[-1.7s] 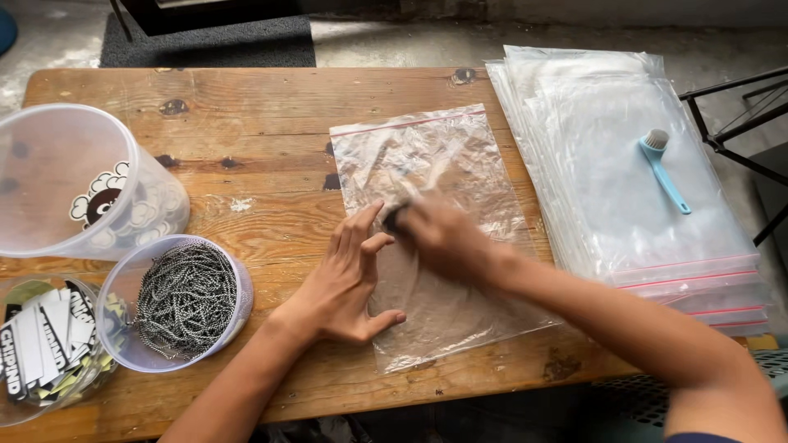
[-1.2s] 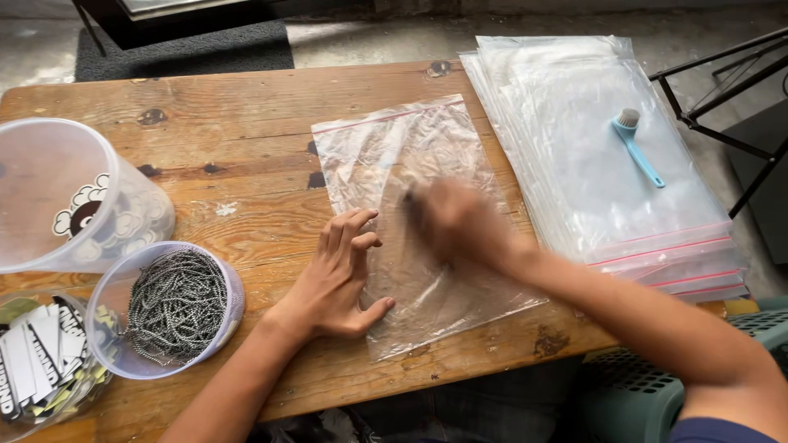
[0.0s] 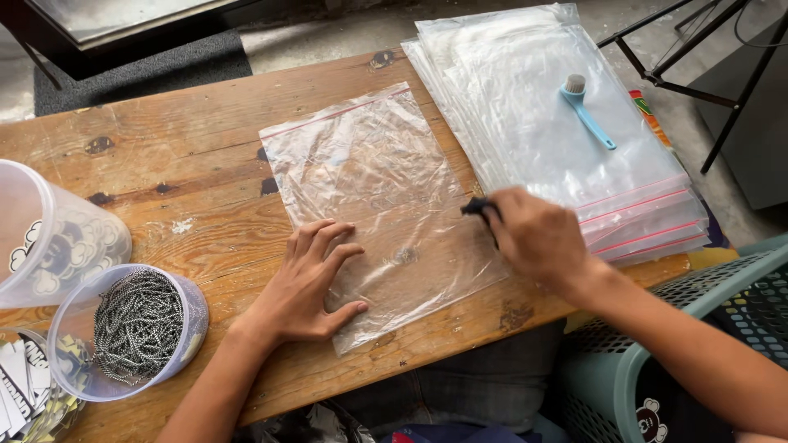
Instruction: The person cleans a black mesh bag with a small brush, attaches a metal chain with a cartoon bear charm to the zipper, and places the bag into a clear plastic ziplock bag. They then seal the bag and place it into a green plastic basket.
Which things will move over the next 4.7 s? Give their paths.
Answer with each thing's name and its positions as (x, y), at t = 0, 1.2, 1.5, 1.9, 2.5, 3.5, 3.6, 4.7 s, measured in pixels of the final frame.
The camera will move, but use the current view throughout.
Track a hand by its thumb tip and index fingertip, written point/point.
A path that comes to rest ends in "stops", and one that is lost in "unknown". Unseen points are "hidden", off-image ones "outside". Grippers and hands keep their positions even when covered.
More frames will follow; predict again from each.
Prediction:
clear ziplock bag: (379, 214) (367, 171) (377, 193) (371, 191) (366, 193) (325, 200) stops
small black cloth: (478, 207) (547, 146) stops
black mesh bag with bear charm: hidden hidden hidden hidden hidden (651, 437) (652, 438) (435, 281)
left hand: (362, 308)/(361, 253) (288, 212)/(272, 199) (383, 314)/(374, 296) (376, 290)/(371, 291) (331, 319)/(321, 293) (584, 394)/(587, 354) (588, 386)/(589, 355) (375, 232)/(347, 185)
right hand: (488, 215)/(495, 204) (446, 218)/(448, 218) (440, 234)/(458, 199) (410, 294)/(408, 275) (457, 275)/(455, 248) outside outside (514, 275)/(496, 235)

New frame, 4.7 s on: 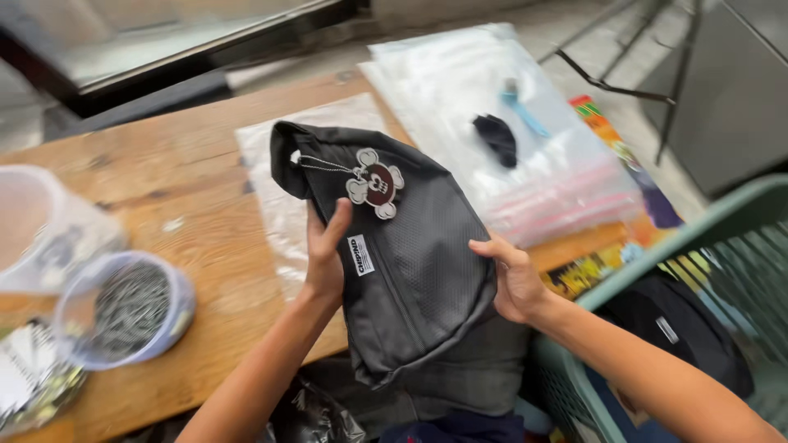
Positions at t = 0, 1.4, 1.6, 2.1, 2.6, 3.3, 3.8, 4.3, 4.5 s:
clear ziplock bag: (286, 197) (286, 197) (286, 197) (286, 197) (344, 196) (340, 178) (336, 162) (324, 158) (334, 169)
black mesh bag with bear charm: (404, 252) (375, 234) (368, 222) (428, 241) (448, 253) (449, 274) (413, 263) (398, 262) (396, 267)
left hand: (347, 205)/(326, 173) (341, 181)/(344, 167) (346, 184)/(360, 156) (354, 260)/(360, 248) (356, 269)/(355, 267) (358, 201)/(356, 208) (389, 191)/(382, 191) (354, 261)/(325, 220) (351, 266)/(313, 227)
right hand: (473, 245)/(458, 216) (347, 220)/(373, 179) (323, 234)/(373, 176) (411, 220)/(421, 176) (450, 239)/(456, 186) (452, 260)/(459, 197) (388, 233)/(416, 180) (411, 202)/(404, 166) (415, 200)/(420, 196)

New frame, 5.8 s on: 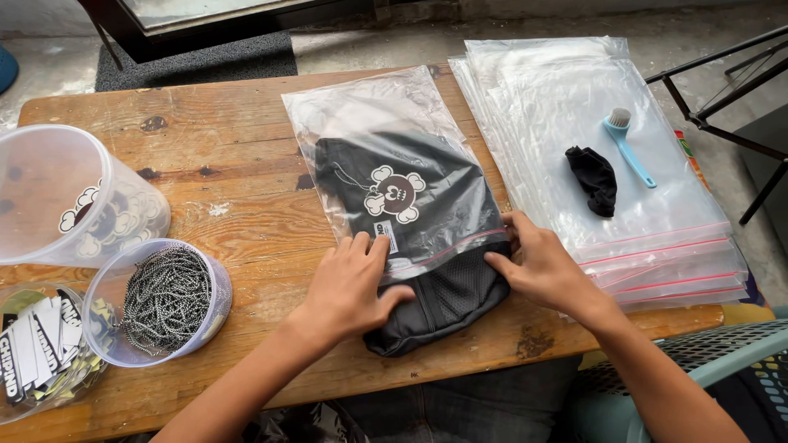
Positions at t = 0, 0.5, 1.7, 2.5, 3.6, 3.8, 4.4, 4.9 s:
clear ziplock bag: (394, 172) (397, 175) (412, 188) (414, 205) (409, 184) (409, 184) (409, 184) (424, 206)
black mesh bag with bear charm: (416, 240) (410, 206) (412, 187) (414, 198) (416, 185) stops
CHIPIND logo sticker: hidden hidden hidden hidden hidden outside (346, 303) (497, 360)
left hand: (410, 295)/(383, 253) (401, 314)/(381, 270) (365, 282)/(365, 277) (350, 338)/(347, 319) outside outside (343, 293)/(351, 298) (421, 307)/(433, 288)
right hand: (492, 257)/(493, 226) (493, 251)/(516, 260) (506, 257)/(506, 254) (493, 322)/(516, 289) (39, 374)/(58, 351) outside (366, 293)/(349, 301) (538, 409)/(521, 364)

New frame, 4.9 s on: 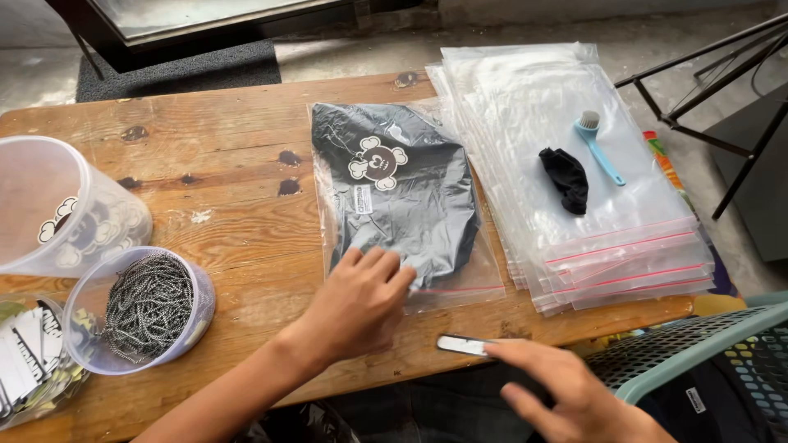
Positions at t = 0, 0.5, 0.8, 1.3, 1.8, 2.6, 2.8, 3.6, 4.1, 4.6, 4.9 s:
CHIPIND logo sticker: (465, 346) (415, 262) (388, 217) (392, 216) (389, 218) stops
left hand: (396, 300)/(406, 280) (397, 283)/(397, 283) (406, 292)/(407, 275) (401, 298)/(404, 276) (395, 302)/(400, 278) (400, 298)/(402, 278) stops
right hand: (508, 392)/(491, 349) (395, 297)/(407, 292) (399, 322)/(412, 266) (507, 281)/(508, 279) (508, 287)/(503, 286) (494, 282)/(491, 287) (497, 283)/(497, 294) (481, 283)/(478, 293) (469, 284)/(470, 293) (462, 287)/(463, 298) (453, 286)/(452, 295)

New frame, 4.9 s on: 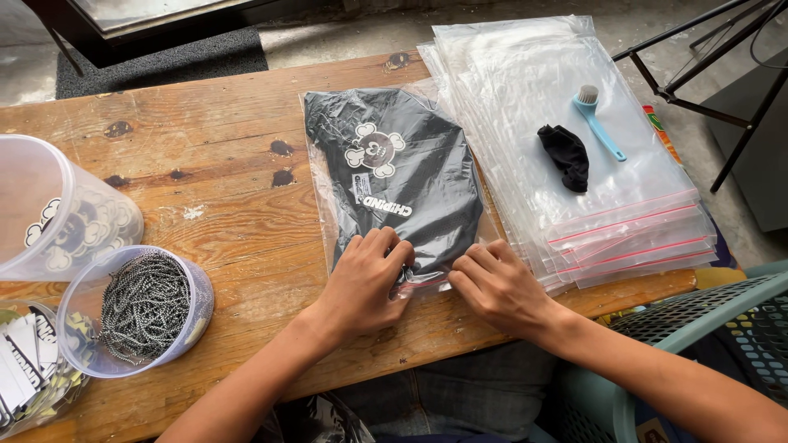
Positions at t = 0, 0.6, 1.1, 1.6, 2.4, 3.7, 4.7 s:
left hand: (408, 285)/(407, 266) (408, 283)/(405, 267) (389, 295)/(392, 266) (390, 292)/(393, 265) (382, 296)/(390, 262) (362, 292)/(386, 260) (359, 266)/(388, 256)
right hand: (458, 272)/(456, 281) (452, 274)/(450, 280) (438, 276)/(441, 280) (423, 279)/(429, 283) (408, 280)/(420, 286) (389, 287)/(397, 289) (367, 299)/(375, 302)

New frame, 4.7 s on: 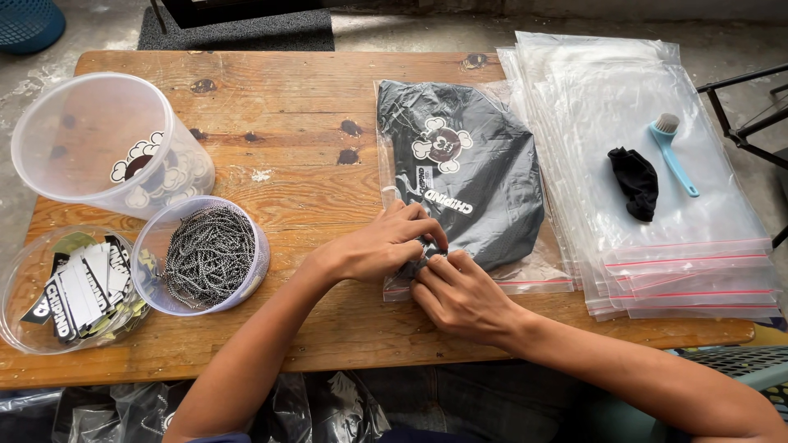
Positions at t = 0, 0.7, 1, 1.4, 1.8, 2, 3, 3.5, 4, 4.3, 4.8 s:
clear ziplock bag: (465, 191) (469, 189) (461, 198) (488, 209) (481, 234) (465, 240) (437, 239) (438, 240) (436, 239) (450, 253) (450, 248)
black mesh bag with bear charm: (461, 178) (463, 182) (462, 192) (495, 203) (492, 232) (471, 232) (442, 230) (446, 232) (447, 230) (459, 252) (459, 243)
CHIPIND logo sticker: (448, 202) (447, 203) (437, 209) (451, 192) (479, 180) hidden hidden hidden hidden hidden hidden
left hand: (415, 254)/(443, 250) (483, 312)/(478, 278) (473, 288)/(444, 276) (452, 239)/(453, 224) (493, 261)/(502, 230) (488, 280)/(475, 261) (441, 225)/(451, 182) (440, 223)/(455, 182) (434, 225)/(453, 181) (437, 249)/(427, 237) (436, 248)/(424, 237)
right hand: (419, 288)/(425, 292) (451, 103)/(451, 62) (485, 113)/(501, 115) (577, 172)/(587, 157) (582, 197)/(535, 172) (524, 210)/(487, 202) (411, 283)/(450, 208) (419, 283)/(447, 217) (437, 298)/(434, 245) (409, 193)/(430, 193) (359, 179)/(373, 180)

